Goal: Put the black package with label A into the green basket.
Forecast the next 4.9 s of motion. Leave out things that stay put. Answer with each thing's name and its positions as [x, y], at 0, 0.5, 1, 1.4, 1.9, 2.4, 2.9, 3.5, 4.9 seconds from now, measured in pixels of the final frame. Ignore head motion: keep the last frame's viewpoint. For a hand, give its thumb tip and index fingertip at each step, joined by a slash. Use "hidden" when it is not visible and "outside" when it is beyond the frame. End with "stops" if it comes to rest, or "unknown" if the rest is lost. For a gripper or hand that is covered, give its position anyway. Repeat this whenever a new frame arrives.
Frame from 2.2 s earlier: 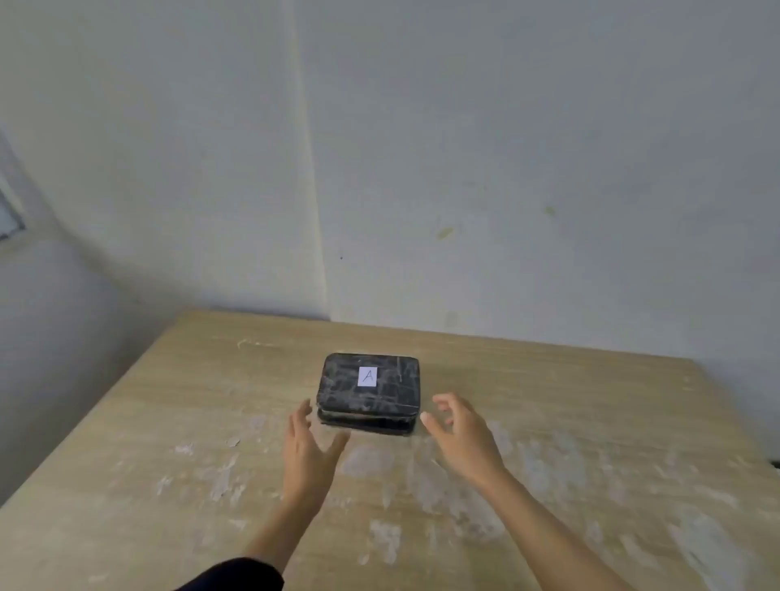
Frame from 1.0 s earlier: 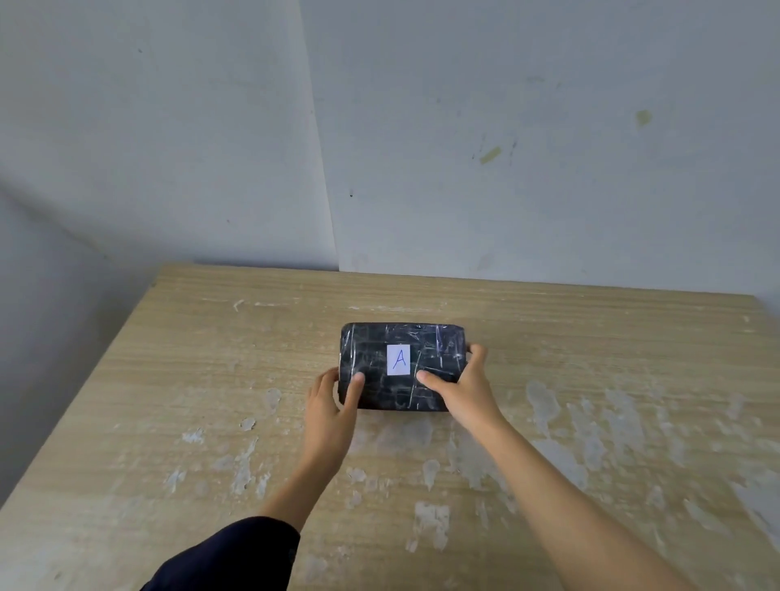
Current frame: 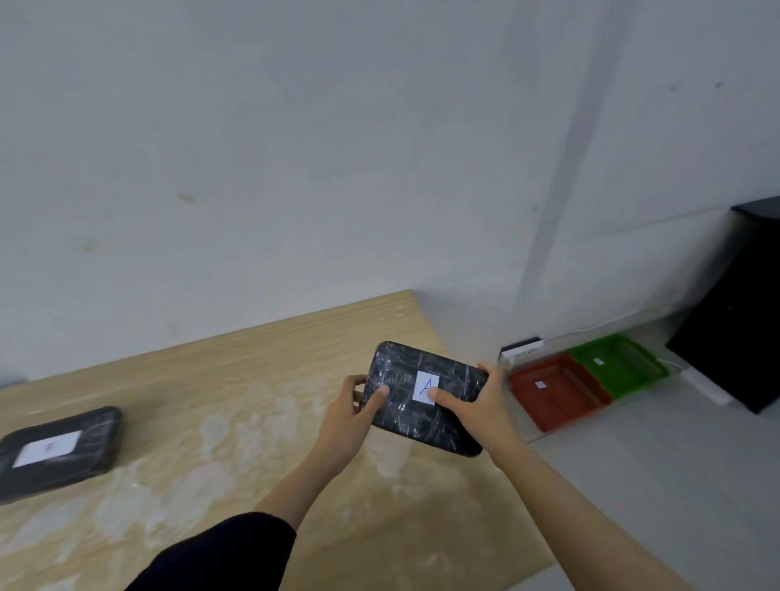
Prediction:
black package with label A: [425, 397] [594, 336] [691, 283] [687, 282] [721, 277] [677, 334] [630, 372] [625, 375] [628, 360]
left hand: [386, 383]/[377, 377] [563, 315]/[550, 323] [660, 270]/[638, 281] [651, 278]/[642, 294] [703, 278]/[688, 288] [664, 336]/[655, 346] [619, 375]/[617, 386] [617, 376]/[598, 372] [606, 371]/[588, 363]
right hand: [427, 392]/[472, 364] [597, 333]/[634, 319] [701, 272]/[716, 264] [702, 265]/[703, 266] [721, 263]/[715, 272] [675, 323]/[672, 330] [630, 367]/[626, 366] [625, 370]/[625, 368] [627, 369]/[619, 363]

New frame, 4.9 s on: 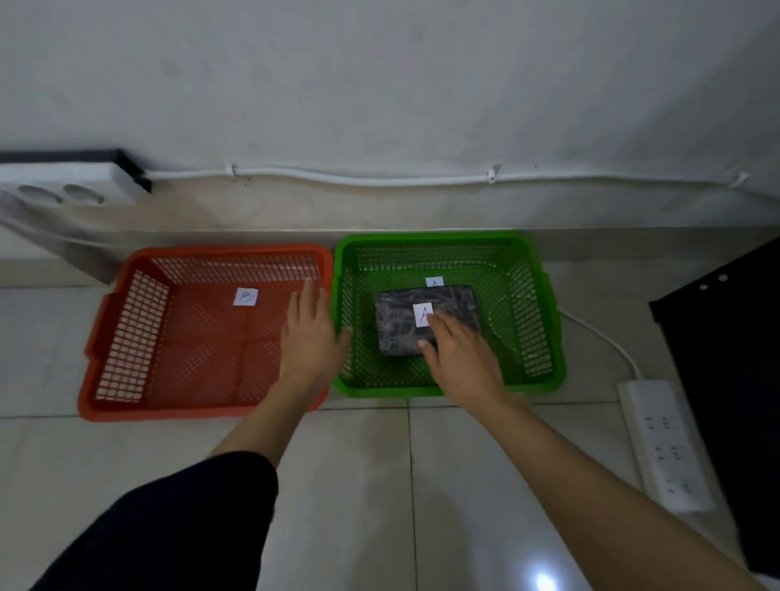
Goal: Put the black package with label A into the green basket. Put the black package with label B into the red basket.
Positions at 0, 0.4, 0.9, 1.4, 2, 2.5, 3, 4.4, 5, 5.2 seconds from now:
left hand: [348, 325]/[319, 287] outside unknown
right hand: [420, 338]/[429, 311] outside/[495, 18] unknown

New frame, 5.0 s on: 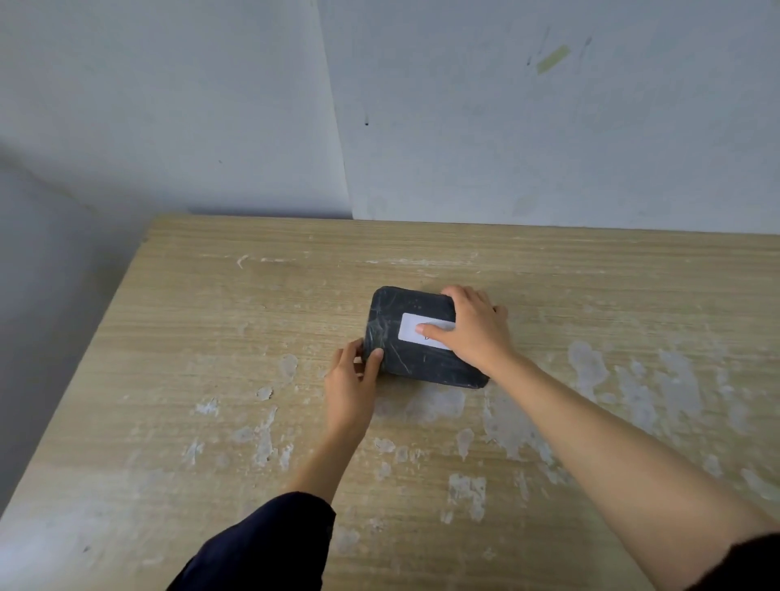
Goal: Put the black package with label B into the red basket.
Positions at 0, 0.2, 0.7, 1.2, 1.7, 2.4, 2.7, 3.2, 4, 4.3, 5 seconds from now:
black package with label B: [427, 336] [440, 355] [638, 425] outside outside outside outside outside outside outside outside
left hand: [376, 347]/[365, 338] [384, 349]/[378, 339] [578, 374]/[570, 357] outside outside outside outside outside outside outside outside/[779, 377]
right hand: [417, 324]/[442, 294] [430, 341]/[465, 317] [666, 412]/[651, 412] outside outside outside outside outside outside outside outside

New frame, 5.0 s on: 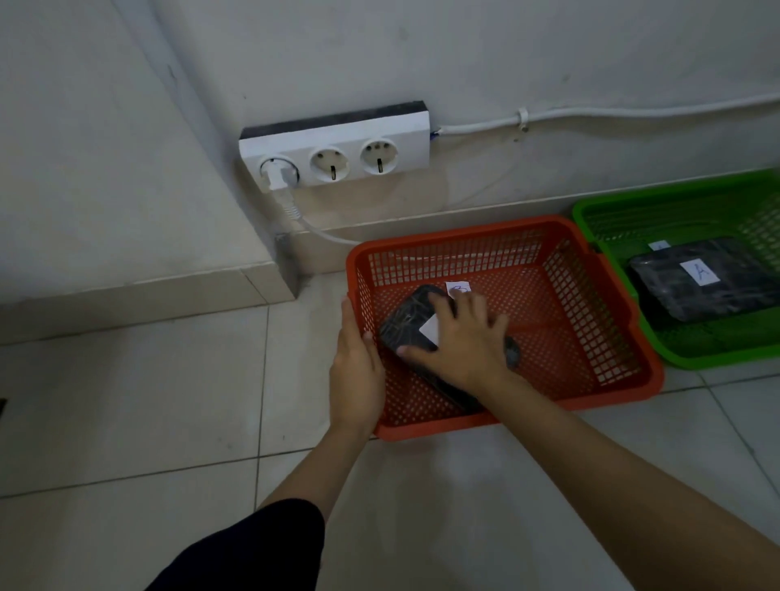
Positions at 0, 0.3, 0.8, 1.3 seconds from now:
right hand: [398, 344]/[433, 289] [422, 377]/[423, 306] [446, 392]/[394, 353] [409, 368]/[406, 328]

